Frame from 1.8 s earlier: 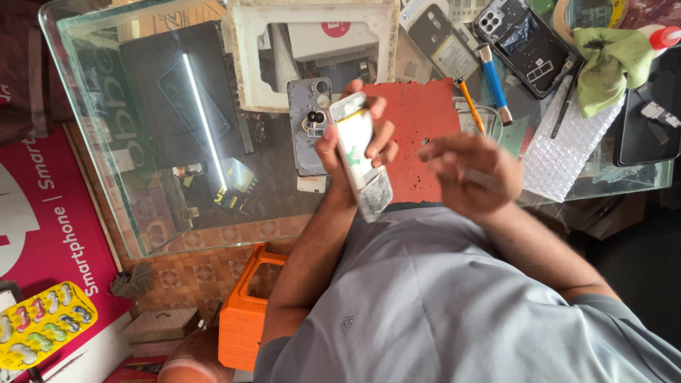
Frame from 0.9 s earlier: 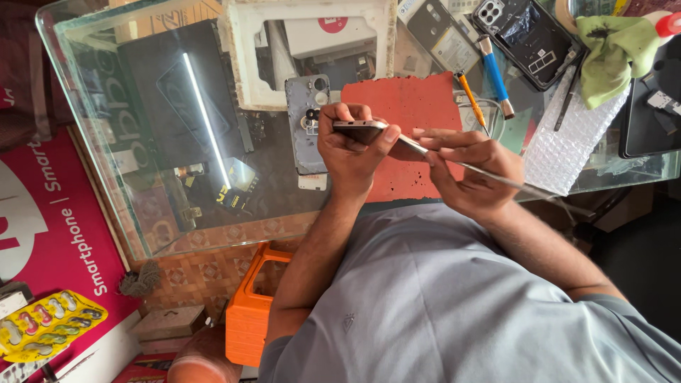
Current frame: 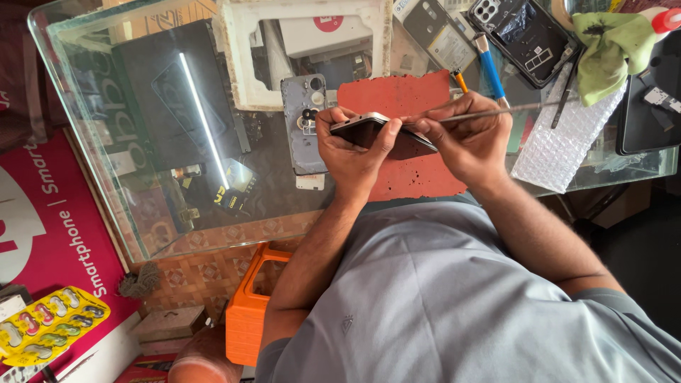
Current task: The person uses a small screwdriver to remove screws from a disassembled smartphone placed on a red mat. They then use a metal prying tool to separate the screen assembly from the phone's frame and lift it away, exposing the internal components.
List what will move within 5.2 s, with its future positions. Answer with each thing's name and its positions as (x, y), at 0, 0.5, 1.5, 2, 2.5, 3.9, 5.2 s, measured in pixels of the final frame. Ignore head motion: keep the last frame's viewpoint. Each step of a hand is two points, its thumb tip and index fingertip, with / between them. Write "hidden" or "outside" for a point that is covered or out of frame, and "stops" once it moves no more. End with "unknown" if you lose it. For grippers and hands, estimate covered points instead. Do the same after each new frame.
smartphone screen assembly with battery and circuit board: (383, 137) (384, 140) (416, 153) (427, 150) (427, 146) (375, 123) (385, 114)
silver phone frame: (384, 124) (386, 130) (417, 149) (427, 146) (428, 134) (377, 120) (395, 107)
metal prying tool: (490, 112) (463, 128) (571, 187) (580, 170) (517, 185) (453, 190) (449, 192)
left hand: (392, 125)/(348, 116) (398, 133)/(352, 123) (451, 159)/(405, 140) (457, 151)/(412, 138) (464, 159)/(413, 129) (393, 131)/(333, 89) (422, 153)/(342, 76)
right hand: (424, 122)/(437, 119) (427, 128)/(439, 126) (472, 163)/(489, 162) (482, 154)/(493, 158) (457, 143)/(482, 155) (436, 165)/(412, 140) (429, 161)/(427, 138)

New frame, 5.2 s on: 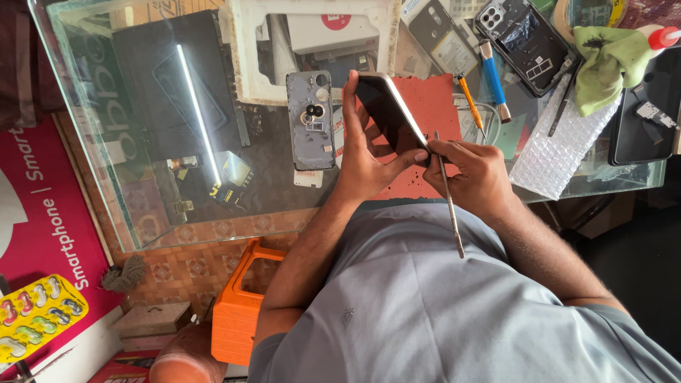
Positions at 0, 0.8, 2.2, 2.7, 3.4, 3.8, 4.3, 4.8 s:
smartphone screen assembly with battery and circuit board: (389, 115) (396, 124) (406, 135) (413, 142) (408, 150) (391, 139) (398, 140) (402, 139)
silver phone frame: (400, 109) (406, 115) (412, 125) (418, 131) (413, 145) (391, 137) (400, 135) (404, 134)
metal prying tool: (449, 196) (445, 189) (448, 181) (461, 195) (473, 180) (446, 179) (433, 164) (435, 163)
left hand: (425, 156)/(349, 75) (434, 158)/(368, 90) (431, 172)/(394, 107) (434, 173)/(403, 118) (432, 196)/(374, 96) (336, 126)/(395, 95) (361, 125)/(389, 90) (360, 128)/(388, 84)
right hand: (430, 164)/(429, 142) (430, 149)/(428, 136) (433, 140)/(432, 119) (436, 144)/(436, 126) (433, 143)/(435, 113) (409, 168)/(435, 123) (394, 172)/(437, 102) (390, 173)/(445, 101)

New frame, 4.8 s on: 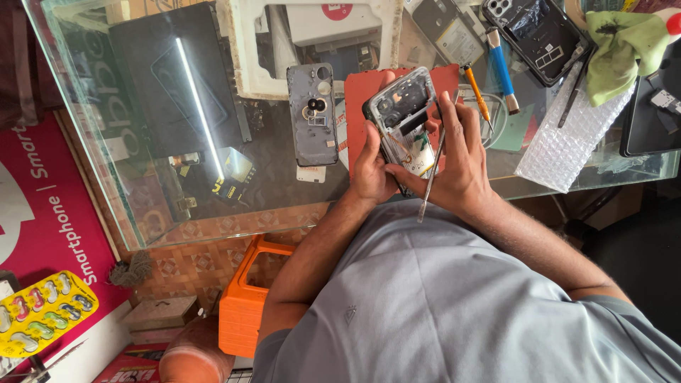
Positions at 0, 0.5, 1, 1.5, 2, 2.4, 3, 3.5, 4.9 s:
smartphone screen assembly with battery and circuit board: (403, 133) (411, 133) (422, 140) (424, 141) (425, 142) (421, 130) (441, 117) (426, 132) (415, 140)
silver phone frame: (405, 128) (412, 127) (390, 147) (385, 152) (387, 153) (377, 150) (241, 126) (239, 142) (239, 142)
metal prying tool: (437, 157) (450, 166) (473, 168) (473, 163) (492, 154) (480, 135) (499, 141) (490, 152) (472, 88)
left hand: (360, 122)/(389, 77) (363, 116)/(389, 97) (384, 149)/(398, 84) (387, 160)/(398, 90) (389, 159)/(401, 88) (363, 145)/(412, 100) (263, 125)/(197, 95) (290, 119)/(235, 95) (406, 156)/(406, 129)
right hand: (391, 168)/(447, 94) (414, 146)/(446, 91) (440, 141)/(442, 125) (438, 146)/(432, 131) (439, 132)/(439, 133) (448, 124)/(456, 103) (463, 117)/(459, 114) (449, 130)/(442, 121) (429, 135)/(434, 123)

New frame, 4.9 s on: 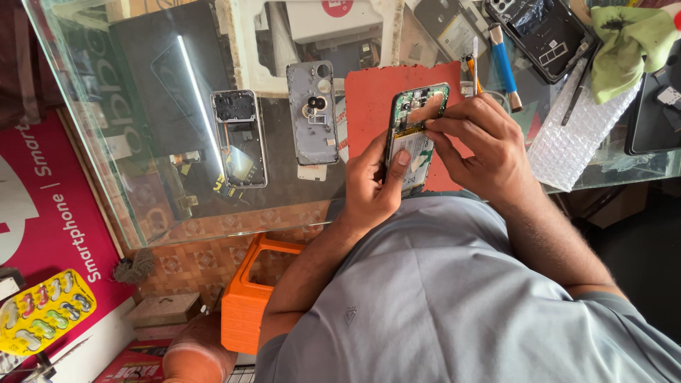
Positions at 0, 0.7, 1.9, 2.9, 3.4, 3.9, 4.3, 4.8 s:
left hand: (406, 154)/(407, 127) (417, 158)/(417, 125) (401, 145)/(407, 125) (390, 144)/(399, 124) (391, 142)/(398, 121) (402, 148)/(411, 140) (403, 150)/(412, 129) (407, 153)/(414, 128)
right hand: (430, 134)/(434, 122) (438, 133)/(439, 125) (427, 141)/(437, 125) (464, 124)/(456, 110) (417, 162)/(428, 121) (422, 165)/(431, 123) (441, 136)/(449, 105) (480, 131)/(461, 96)

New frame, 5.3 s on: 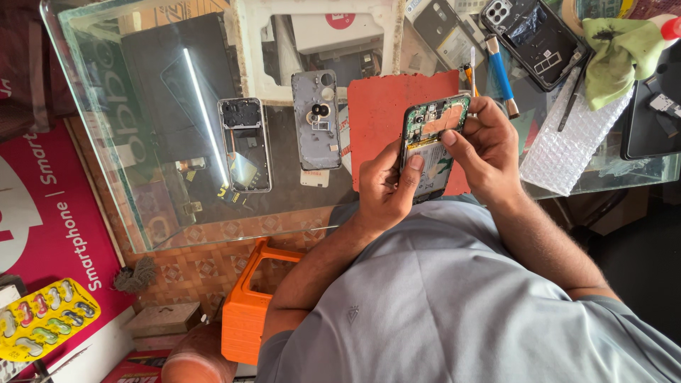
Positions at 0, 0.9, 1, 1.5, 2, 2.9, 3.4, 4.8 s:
smartphone screen assembly with battery and circuit board: (431, 148) (424, 148) (414, 137) (397, 132) stops
left hand: (418, 160)/(424, 138) (404, 145)/(417, 128) (362, 127)/(399, 110) (365, 114)/(392, 96) (391, 108)/(395, 109) (401, 108)/(400, 109) (400, 109)/(401, 107) (400, 111)/(401, 103)
right hand: (449, 133)/(453, 112) (481, 125)/(454, 97) (469, 128)/(462, 87) (410, 160)/(405, 131) (421, 137)/(420, 143) (418, 139)/(425, 145) stops

